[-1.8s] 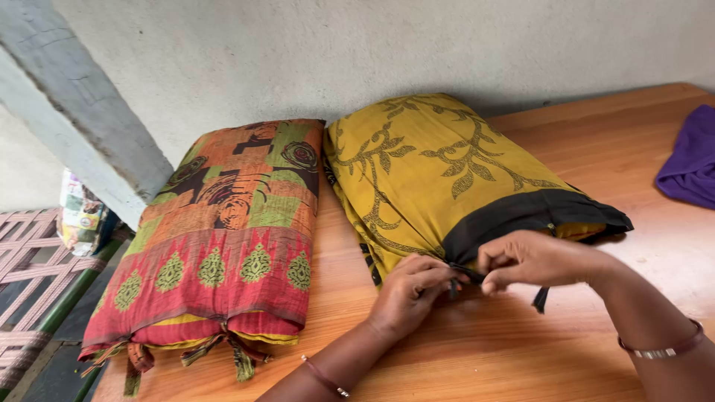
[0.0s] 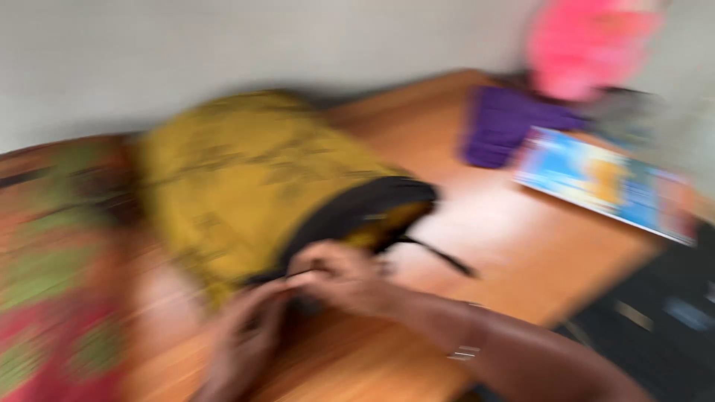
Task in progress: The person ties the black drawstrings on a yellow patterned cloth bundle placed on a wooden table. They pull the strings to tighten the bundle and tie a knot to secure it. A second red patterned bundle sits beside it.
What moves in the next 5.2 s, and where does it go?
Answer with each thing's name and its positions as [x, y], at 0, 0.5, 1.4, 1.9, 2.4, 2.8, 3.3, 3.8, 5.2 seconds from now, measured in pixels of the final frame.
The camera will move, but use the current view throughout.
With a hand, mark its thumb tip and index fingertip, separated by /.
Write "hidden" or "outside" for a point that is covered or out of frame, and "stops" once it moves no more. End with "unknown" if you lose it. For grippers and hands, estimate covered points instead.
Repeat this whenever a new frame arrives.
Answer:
yellow leaf-patterned cloth bundle with black drawstrings: [274, 190] [269, 191] [260, 194] [243, 206] [246, 200] [253, 198] [255, 199] [249, 203] [255, 202]

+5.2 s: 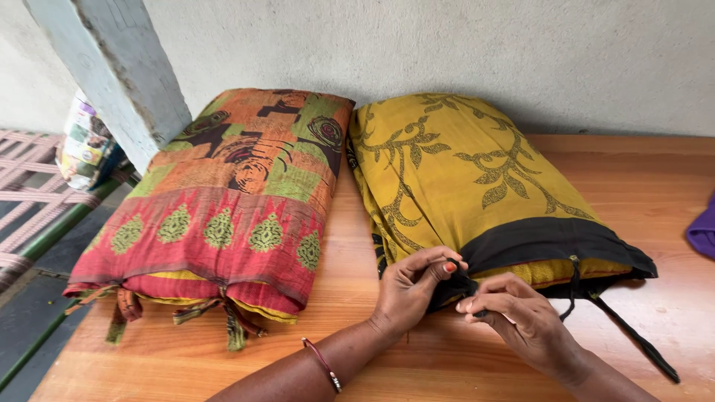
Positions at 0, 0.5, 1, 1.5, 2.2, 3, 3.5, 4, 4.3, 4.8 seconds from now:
yellow leaf-patterned cloth bundle with black drawstrings: [475, 195] [407, 188] [445, 189] [410, 188] [451, 181] [462, 188] [466, 187] stops
left hand: [449, 265]/[458, 258] [459, 264]/[462, 261] [444, 268]/[455, 260] [404, 265]/[421, 246] [444, 266]/[454, 254] [457, 272]/[456, 267] [453, 268]/[452, 264] [452, 277]/[453, 264] [455, 273]/[448, 261] [456, 271]/[455, 266]
right hand: [473, 321]/[470, 308] [453, 305]/[441, 290] [469, 302]/[461, 287] [421, 264]/[412, 245] [484, 270]/[482, 251] [472, 284]/[468, 262] [464, 293]/[464, 266] [468, 290]/[465, 273] [467, 288]/[466, 266] [472, 284]/[465, 268]

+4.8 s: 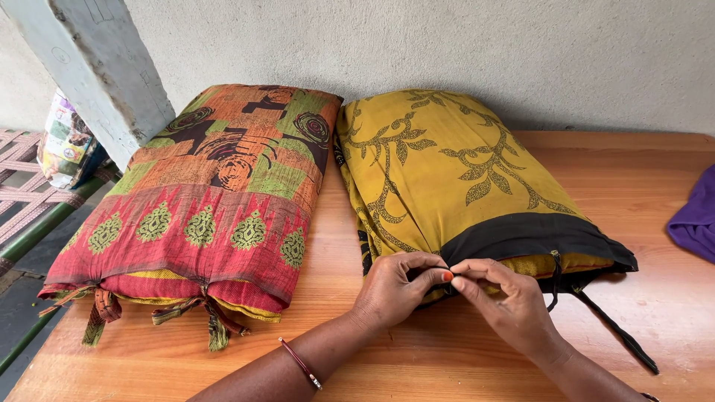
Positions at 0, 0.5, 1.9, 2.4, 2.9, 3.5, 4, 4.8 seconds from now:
yellow leaf-patterned cloth bundle with black drawstrings: [459, 186] [457, 187] [455, 186] [456, 186] [459, 185] [461, 187] [465, 188] [485, 192]
left hand: [445, 274]/[444, 268] [444, 290]/[447, 272] [440, 289]/[447, 243] [431, 270]/[440, 264] [435, 282]/[448, 253] [447, 283]/[457, 276] [438, 280]/[448, 280] [448, 293]/[463, 265]
right hand: [461, 287]/[454, 271] [463, 280]/[458, 267] [472, 295]/[462, 256] [471, 287]/[468, 269] [471, 287]/[474, 242] [461, 326]/[453, 322] [480, 321]/[476, 325] [485, 286]/[472, 290]

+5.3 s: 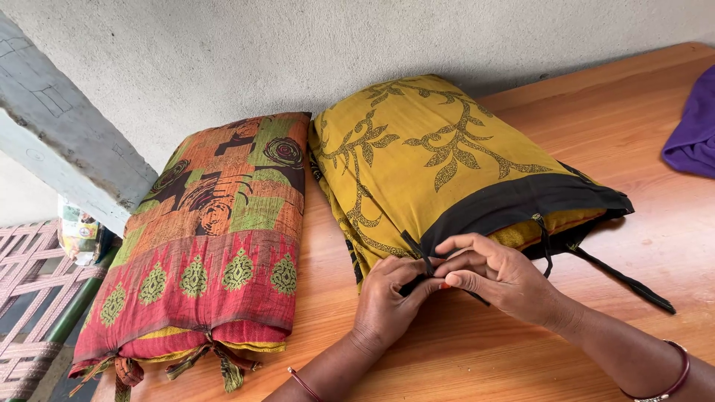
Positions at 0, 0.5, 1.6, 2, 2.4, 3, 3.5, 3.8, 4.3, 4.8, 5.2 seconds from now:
left hand: [437, 283]/[429, 266] [439, 286]/[436, 267] [433, 271]/[436, 265] [435, 273]/[435, 263] [434, 269]/[435, 260] [436, 273]/[438, 264] [414, 260]/[417, 252] [418, 265]/[420, 249] [420, 304]/[447, 285] [415, 285]/[426, 281] [420, 274]/[425, 266]
right hand: [451, 278]/[442, 250] [462, 285]/[448, 276] [444, 283]/[438, 266] [440, 295]/[444, 278] [461, 280]/[468, 274] [467, 288]/[469, 286] [468, 306]/[472, 305] [466, 310]/[476, 306] [468, 271]/[458, 250] [451, 284]/[440, 253] [456, 277]/[456, 257]

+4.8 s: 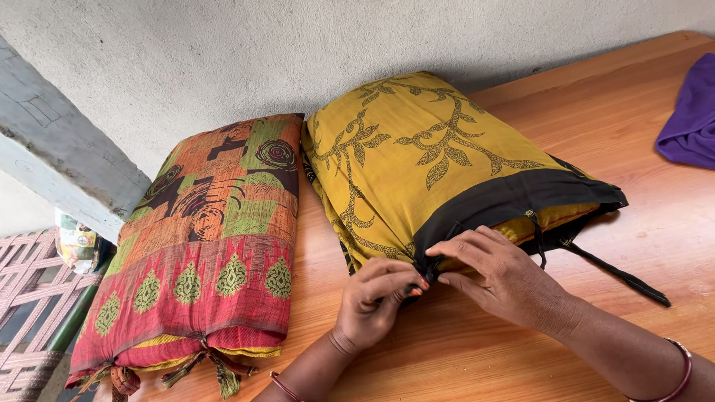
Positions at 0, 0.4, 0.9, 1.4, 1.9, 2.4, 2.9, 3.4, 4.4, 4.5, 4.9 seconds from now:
left hand: [409, 284]/[419, 280] [414, 273]/[419, 265] [419, 277]/[424, 252] [429, 281]/[422, 266] [424, 280]/[420, 264] [425, 285]/[425, 277] [418, 272]/[416, 269] [430, 286]/[431, 271] [427, 280]/[416, 284] [441, 303]/[432, 304] [445, 315]/[428, 314]
right hand: [446, 282]/[433, 251] [450, 275]/[450, 255] [452, 273]/[452, 255] [442, 278]/[436, 262] [452, 272]/[452, 260] [463, 255]/[461, 255] [464, 248]/[458, 242] [452, 283]/[435, 252] [441, 286]/[434, 253] [444, 282]/[435, 252] [448, 283]/[425, 256]

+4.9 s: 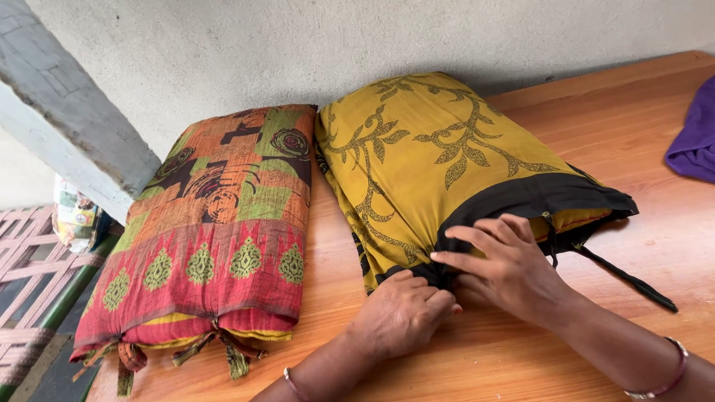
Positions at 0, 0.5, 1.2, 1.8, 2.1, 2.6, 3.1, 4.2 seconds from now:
yellow leaf-patterned cloth bundle with black drawstrings: [447, 175] [436, 182] [428, 176] [421, 177] [431, 175] [416, 177] [426, 178] [421, 163]
left hand: [454, 311]/[437, 309] [440, 321]/[434, 317] [453, 318]/[437, 315] [450, 317]/[442, 312] [447, 316]/[441, 312] [437, 288]/[411, 265] [404, 316]/[402, 305] [396, 256]/[405, 234]
right hand: [457, 280]/[437, 252] [547, 188]/[542, 143] [424, 142]/[430, 99] [369, 141]/[379, 109] [350, 198]/[353, 160] [394, 188]/[384, 162] [560, 222]/[554, 208] [447, 274]/[434, 246]

